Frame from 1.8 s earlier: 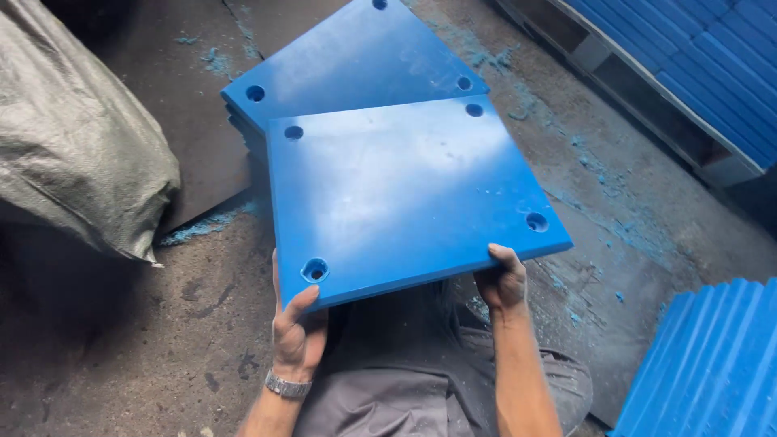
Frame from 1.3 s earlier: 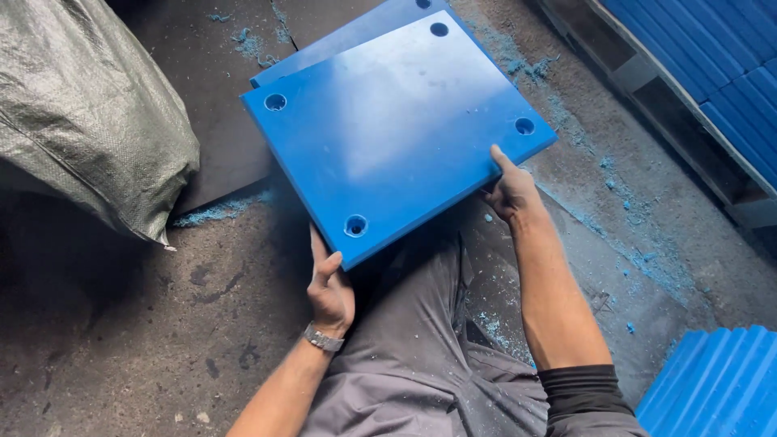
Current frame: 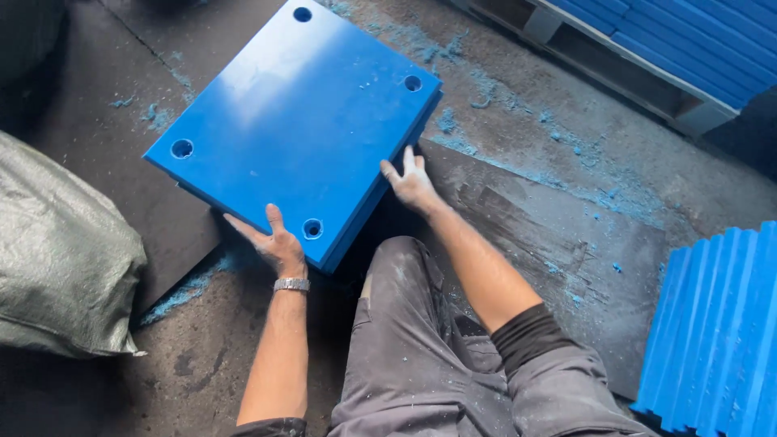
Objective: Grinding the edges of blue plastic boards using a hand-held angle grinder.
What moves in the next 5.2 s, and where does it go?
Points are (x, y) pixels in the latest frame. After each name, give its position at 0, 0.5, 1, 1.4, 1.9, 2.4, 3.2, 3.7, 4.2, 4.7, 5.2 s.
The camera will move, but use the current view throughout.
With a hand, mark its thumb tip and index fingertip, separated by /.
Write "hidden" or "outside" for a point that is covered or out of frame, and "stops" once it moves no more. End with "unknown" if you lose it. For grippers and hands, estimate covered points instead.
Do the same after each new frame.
blue plastic board with four holes: (300, 127) (387, 155) stops
blue plastic board with four holes: hidden outside outside outside outside outside (688, 315) (680, 311) (686, 313) (704, 327) (685, 316)
left hand: (272, 203)/(225, 211) (482, 305)/(480, 286) outside/(696, 422) (711, 419)/(700, 404) outside (565, 229)/(583, 242) (602, 242)/(589, 223) (674, 337)/(683, 288) (642, 295)/(653, 266) (682, 324)/(690, 289) (667, 334)/(679, 299)
right hand: (381, 166)/(413, 146) (691, 401)/(732, 407) outside outside unknown

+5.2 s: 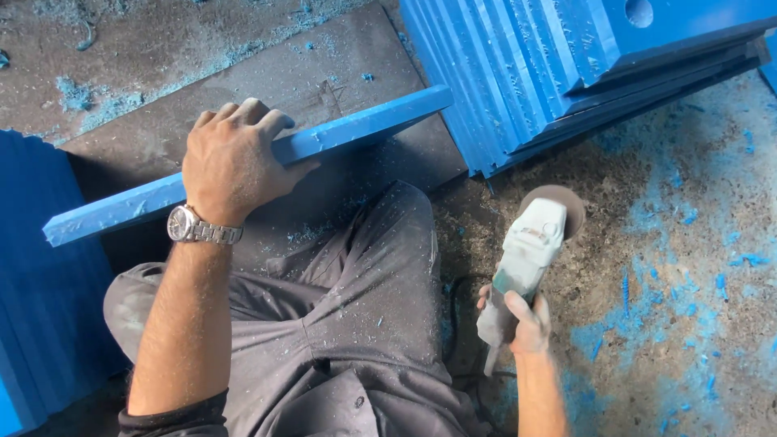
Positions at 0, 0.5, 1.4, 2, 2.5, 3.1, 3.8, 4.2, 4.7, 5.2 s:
blue plastic board with four holes: (255, 164) (256, 177) (249, 177) (248, 178) (250, 176) (244, 158) (243, 177) (249, 179) (251, 181) (238, 180)
hand-held angle grinder: (524, 265) (512, 188) (472, 178) (466, 181) (476, 179) (409, 198) (368, 208) (334, 227) (256, 252) (352, 231)
left hand: (313, 165)/(287, 126) (316, 176)/(291, 139) (315, 175)/(290, 141) (314, 177)/(289, 141) (314, 178)/(287, 140) (226, 192)/(188, 165) (161, 228)/(97, 216) (165, 229)/(98, 217) stops
right hand: (510, 293)/(498, 274) (495, 215)/(498, 190) (458, 203)/(467, 177) (453, 204)/(460, 181) (465, 199)/(465, 182) (397, 217)/(404, 196) (366, 222)/(371, 200) (335, 246)/(341, 220) (269, 274)/(287, 237) (347, 243)/(352, 224)

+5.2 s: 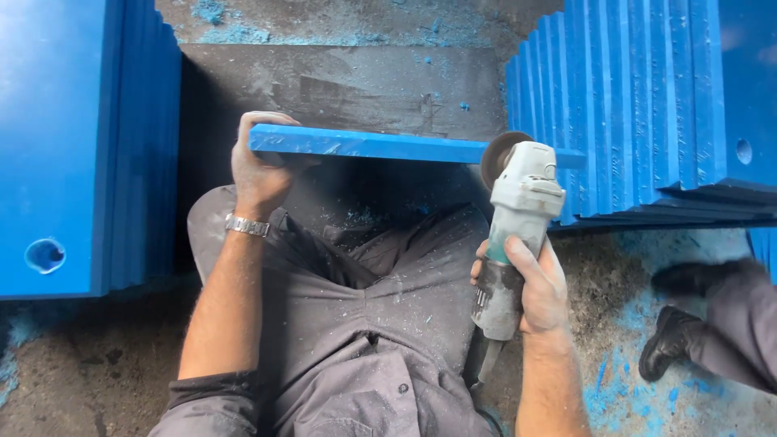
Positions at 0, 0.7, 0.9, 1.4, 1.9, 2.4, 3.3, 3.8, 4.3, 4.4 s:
blue plastic board with four holes: (415, 148) (421, 155) (418, 157) (420, 154) (418, 156) (421, 156) (430, 163) (428, 169) (416, 172) (411, 174)
hand-held angle grinder: (516, 233) (425, 224) (339, 220) (356, 228) (420, 231) (369, 227) (323, 249) (502, 263) (515, 265) (561, 273)
left hand: (323, 157)/(286, 126) (321, 162)/(287, 130) (316, 156)/(286, 129) (321, 159)/(290, 131) (326, 162)/(291, 132) (322, 160)/(290, 130) (323, 169)/(293, 136) (321, 166)/(297, 142) (317, 170)/(295, 145) (314, 172)/(295, 148)
right hand: (512, 241)/(502, 227) (415, 238)/(416, 220) (327, 243)/(338, 216) (344, 250)/(354, 223) (410, 247)/(410, 228) (357, 244)/(364, 221) (319, 267)/(318, 234) (507, 265)/(489, 245) (521, 275)/(499, 256) (569, 278)/(546, 262)

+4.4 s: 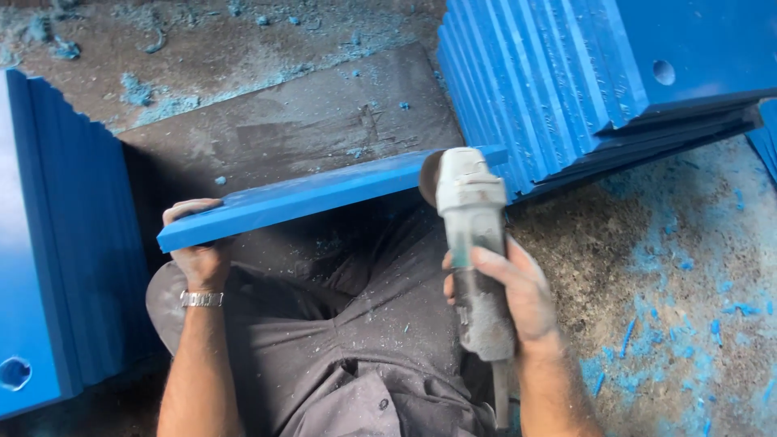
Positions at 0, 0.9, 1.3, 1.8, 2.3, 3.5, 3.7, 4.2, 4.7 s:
blue plastic board with four holes: (334, 192) (320, 162) (315, 114) (324, 90) (336, 152) (328, 160) (330, 162) (336, 160) (345, 127)
hand-held angle grinder: (474, 249) (544, 311) (548, 325) (528, 295) (548, 246) (363, 276) (490, 232) (453, 242) (554, 283)
left hand: (238, 223)/(206, 208) (449, 132)/(461, 112) (426, 67)/(435, 25) (223, 134)/(182, 101) (246, 211)/(212, 179) (266, 206)/(226, 186) (271, 209)/(229, 188) (261, 201)/(222, 181) (264, 152)/(202, 139)
right hand: (477, 252)/(461, 241) (550, 311)/(530, 304) (550, 324)/(534, 317) (533, 310)/(513, 284) (545, 282)/(525, 243) (358, 308)/(356, 271) (488, 246)/(475, 222) (458, 265)/(445, 235) (561, 284)/(543, 272)

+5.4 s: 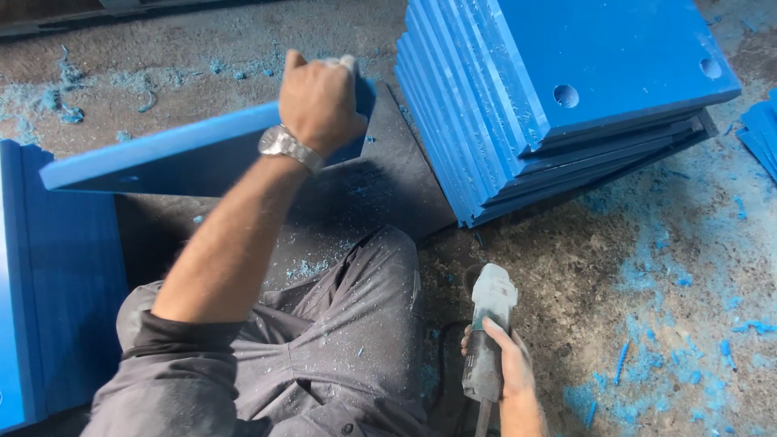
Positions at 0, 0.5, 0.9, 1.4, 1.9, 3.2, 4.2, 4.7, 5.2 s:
blue plastic board with four holes: (206, 148) (274, 168) (246, 210) (254, 208) (243, 212) (268, 215) (269, 214) (262, 212) (264, 208)
hand-held angle grinder: (489, 330) (479, 320) (415, 303) (181, 351) (97, 372) (296, 286) (458, 200) (419, 211) (147, 333)
left hand: (357, 114)/(347, 83) (168, 180)/(139, 143) (143, 254)/(109, 234) (167, 263)/(131, 251) (154, 266)/(132, 251) (183, 270)/(142, 261) (190, 265)/(144, 257) (190, 263)/(143, 257) (178, 264)/(149, 255)
right hand: (487, 321)/(477, 320) (475, 328)/(465, 312) (413, 329)/(404, 301) (165, 384)/(188, 339) (67, 396)/(108, 355) (292, 287)/(294, 274) (462, 184)/(440, 195) (420, 206)/(411, 200) (135, 351)/(159, 311)

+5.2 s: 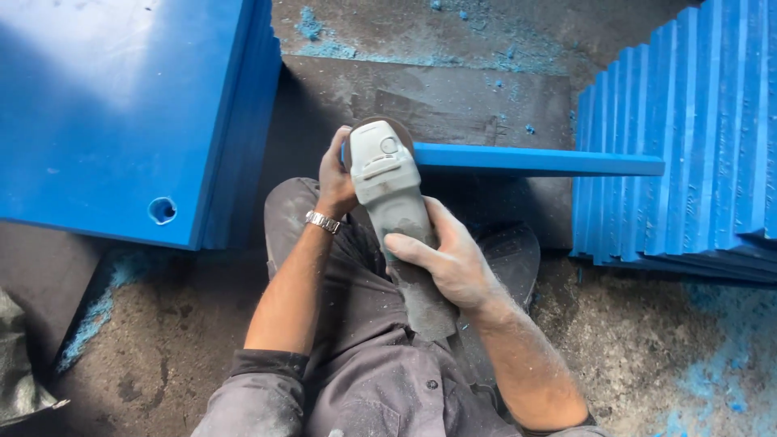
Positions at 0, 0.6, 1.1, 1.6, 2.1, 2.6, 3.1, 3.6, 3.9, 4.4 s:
blue plastic board with four holes: (504, 160) (501, 162) (502, 162) (513, 158) (471, 153) (595, 75) (508, 138) (497, 139) (493, 145) (487, 139)
hand-held angle grinder: (398, 225) (443, 237) (517, 254) (614, 350) (589, 360) (604, 367) (656, 301) (682, 247) (675, 253) (658, 248)
left hand: (388, 165)/(370, 144) (397, 169)/(377, 145) (396, 174)/(375, 145) (474, 169)/(481, 133) (615, 161)/(622, 139) (542, 19)/outside (427, 140)/(416, 105) (416, 146)/(407, 115) (413, 152)/(404, 118) (414, 156)/(406, 118)
right hand: (399, 238)/(401, 207) (446, 240)/(436, 220) (537, 245)/(501, 237) (626, 343)/(598, 337) (599, 353)/(575, 346) (604, 367)/(589, 353) (659, 313)/(641, 284) (684, 257)/(663, 236) (677, 260)/(658, 240) (655, 260)/(642, 238)

